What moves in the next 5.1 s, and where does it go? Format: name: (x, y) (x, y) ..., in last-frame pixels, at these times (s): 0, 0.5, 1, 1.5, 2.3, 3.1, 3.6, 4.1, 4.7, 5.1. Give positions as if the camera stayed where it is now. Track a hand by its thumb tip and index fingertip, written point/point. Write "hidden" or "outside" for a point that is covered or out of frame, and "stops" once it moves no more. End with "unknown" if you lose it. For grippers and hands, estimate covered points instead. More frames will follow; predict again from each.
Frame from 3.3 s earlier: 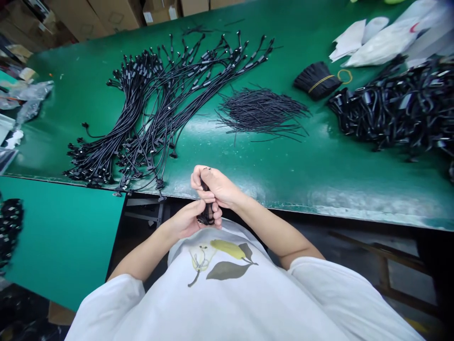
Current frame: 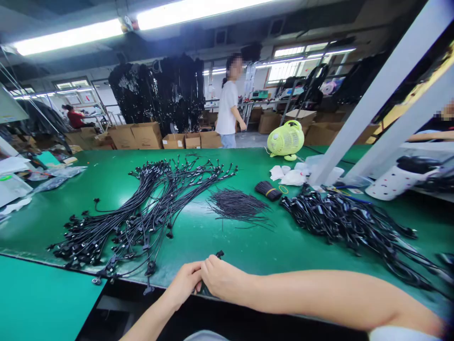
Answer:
black cable with plugs: (207, 269) (194, 234) (199, 242) (185, 277) (204, 246) (237, 268) hidden hidden hidden hidden
black twist tie: (207, 234) (195, 238) (200, 243) (201, 246) (204, 252) hidden hidden hidden hidden hidden
left hand: (207, 272)/(208, 280) (195, 248)/(195, 231) (196, 246)/(205, 238) (194, 247)/(204, 256) (204, 254)/(210, 248) (228, 258)/(236, 277) (197, 260)/(201, 258) (144, 218)/(146, 219) unknown
right hand: (208, 279)/(211, 277) (200, 237)/(199, 244) (202, 244)/(206, 250) (194, 275)/(195, 287) (203, 251)/(209, 271) (250, 242)/(236, 244) unknown

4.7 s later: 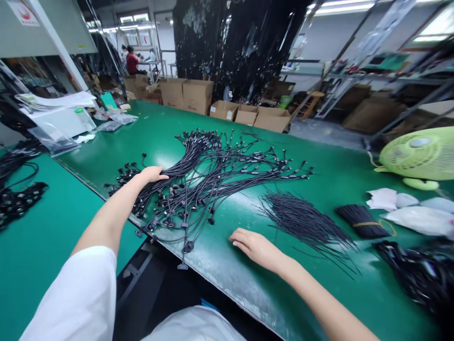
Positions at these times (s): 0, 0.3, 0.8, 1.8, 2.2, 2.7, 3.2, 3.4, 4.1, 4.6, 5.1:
black cable with plugs: hidden hidden (202, 211) (223, 233) (264, 272) (265, 269) (229, 228) (226, 231) (257, 275) (270, 321) (275, 317)
right hand: (234, 241)/(230, 244) (238, 242)/(234, 246) (216, 220)/(210, 203) unknown

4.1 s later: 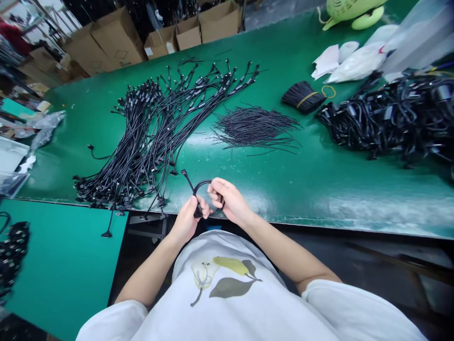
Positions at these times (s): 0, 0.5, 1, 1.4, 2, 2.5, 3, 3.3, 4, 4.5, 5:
black cable with plugs: (201, 192) (219, 216) (217, 212) (219, 218) (213, 195) (204, 188) (216, 188) (209, 189) (202, 189) (201, 199) (204, 195)
black twist tie: hidden hidden hidden hidden hidden hidden (205, 187) (205, 189) (203, 193) (202, 197) (203, 198)
left hand: (196, 196)/(202, 209) (218, 221)/(221, 231) (217, 213)/(218, 224) (219, 216)/(217, 230) (212, 199)/(210, 209) (207, 190)/(207, 200) (216, 190)/(221, 184) (210, 194)/(213, 185) (201, 189)/(209, 192) (195, 200)/(207, 202) (189, 197)/(206, 207)
right hand: (211, 181)/(212, 190) (225, 179)/(208, 189) (222, 183)/(211, 185) (224, 216)/(220, 212) (237, 171)/(230, 167) (288, 122)/(285, 126) (219, 197)/(220, 200) (212, 205)/(206, 202) (206, 191)/(211, 195) (208, 192)/(210, 197) (207, 196)/(211, 201)

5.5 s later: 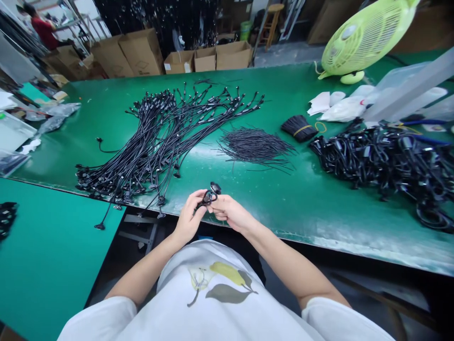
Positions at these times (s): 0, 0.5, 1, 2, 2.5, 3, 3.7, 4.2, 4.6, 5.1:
black cable with plugs: (206, 199) (210, 196) (217, 201) (213, 192) (210, 195) (212, 212) (220, 207) (224, 194) (249, 196) (395, 163)
left hand: (205, 206)/(210, 204) (213, 200)/(213, 198) (219, 205)/(223, 213) (213, 200)/(213, 189) (211, 201)/(213, 194) (216, 215)/(221, 213) (222, 206)/(226, 207) (226, 194)/(226, 205) (248, 212)/(249, 199) (225, 210)/(228, 208)
right hand: (206, 199)/(212, 210) (221, 189)/(218, 183) (219, 195)/(214, 186) (218, 191)/(213, 183) (221, 191)/(210, 183) (218, 195)/(212, 191) (218, 182)/(213, 186) (240, 180)/(233, 172) (253, 187)/(241, 189) (380, 158)/(370, 167)

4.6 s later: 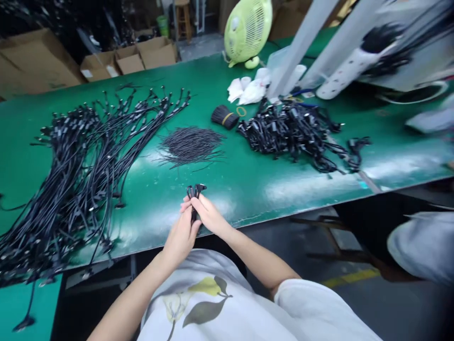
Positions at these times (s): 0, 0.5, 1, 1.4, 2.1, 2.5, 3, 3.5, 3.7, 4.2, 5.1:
black cable with plugs: (194, 204) (287, 136) hidden hidden hidden hidden hidden hidden hidden hidden hidden
black cable with plugs: hidden hidden hidden (109, 172) outside (75, 193) (123, 228) (84, 234) (101, 242) (86, 220) (138, 242)
left hand: (199, 220)/(198, 205) (180, 225)/(185, 220) (122, 220)/(119, 211) (112, 224)/(120, 219) outside/(6, 319) outside (84, 266)/(101, 262) (50, 270)/(71, 249) (57, 290)/(77, 282) (47, 260)/(60, 249) (137, 250)/(143, 252)
right hand: (191, 196)/(185, 200) (277, 135)/(275, 143) unknown

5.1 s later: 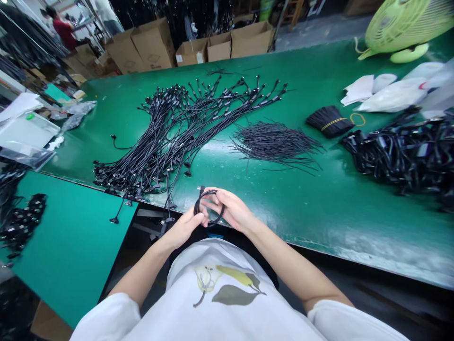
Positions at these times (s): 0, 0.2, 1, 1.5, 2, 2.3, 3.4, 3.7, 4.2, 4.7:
black cable with plugs: (209, 206) (207, 200) (223, 216) (218, 207) (228, 221) (232, 221) (236, 190) (230, 198) (222, 198) (215, 191)
left hand: (206, 212)/(206, 216) (217, 210)/(222, 208) (220, 218)/(229, 228) (219, 213)/(216, 222) (227, 221)/(221, 230) (233, 221)/(226, 230) (238, 192)/(242, 189) (227, 200)/(231, 201) (221, 204)/(222, 207) (210, 196)/(220, 197)
right hand: (214, 191)/(206, 193) (212, 186)/(203, 188) (220, 185)/(218, 190) (239, 196)/(233, 188) (230, 225)/(233, 224) (234, 226)/(237, 223) (242, 202)/(238, 204) (228, 208)/(221, 203) (224, 205)/(227, 208) (216, 183)/(220, 192)

